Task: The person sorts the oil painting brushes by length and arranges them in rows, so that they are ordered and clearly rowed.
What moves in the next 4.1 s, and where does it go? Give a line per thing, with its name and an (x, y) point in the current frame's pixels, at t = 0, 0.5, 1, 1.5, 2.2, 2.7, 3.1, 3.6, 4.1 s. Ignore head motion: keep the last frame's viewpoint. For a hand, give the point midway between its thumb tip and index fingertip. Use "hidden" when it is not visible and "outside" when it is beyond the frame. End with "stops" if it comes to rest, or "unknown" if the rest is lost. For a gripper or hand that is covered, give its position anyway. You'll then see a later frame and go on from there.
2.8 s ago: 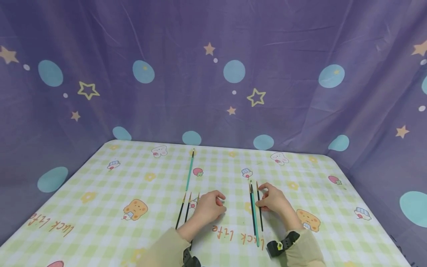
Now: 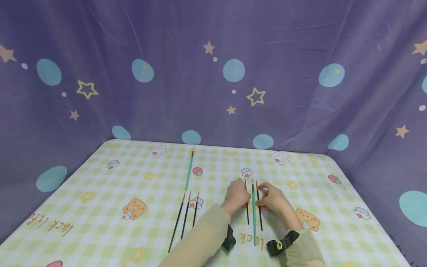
thin black paintbrush: (247, 200) (246, 201) (242, 203) (230, 208) (211, 215) (207, 220) (204, 221) stops
left hand: (241, 194) (242, 195) (238, 196) (226, 196) (209, 201) (203, 206) (202, 207) (199, 207) (213, 205)

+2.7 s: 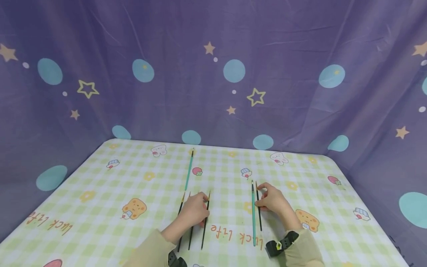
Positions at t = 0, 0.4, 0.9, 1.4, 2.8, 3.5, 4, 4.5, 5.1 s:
teal paintbrush: (254, 213) (254, 213) (254, 213) (254, 213) (250, 211) (248, 210) (236, 193) (220, 175) (205, 166)
left hand: (203, 206) (201, 207) (199, 207) (213, 205) (245, 210) (243, 208) (230, 191) (216, 172) (201, 163)

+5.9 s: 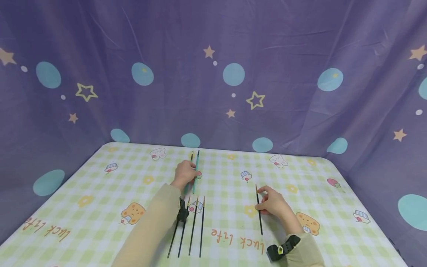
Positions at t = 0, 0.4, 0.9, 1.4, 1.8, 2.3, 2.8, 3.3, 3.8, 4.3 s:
black paintbrush with orange tip: (259, 209) (259, 209) (259, 210) (262, 210) (262, 210) (260, 211) (246, 216) (227, 221) (215, 224) hidden
right hand: (252, 199) (252, 199) (252, 199) (254, 201) (255, 201) (252, 202) (238, 206) (220, 212) (209, 214) unknown

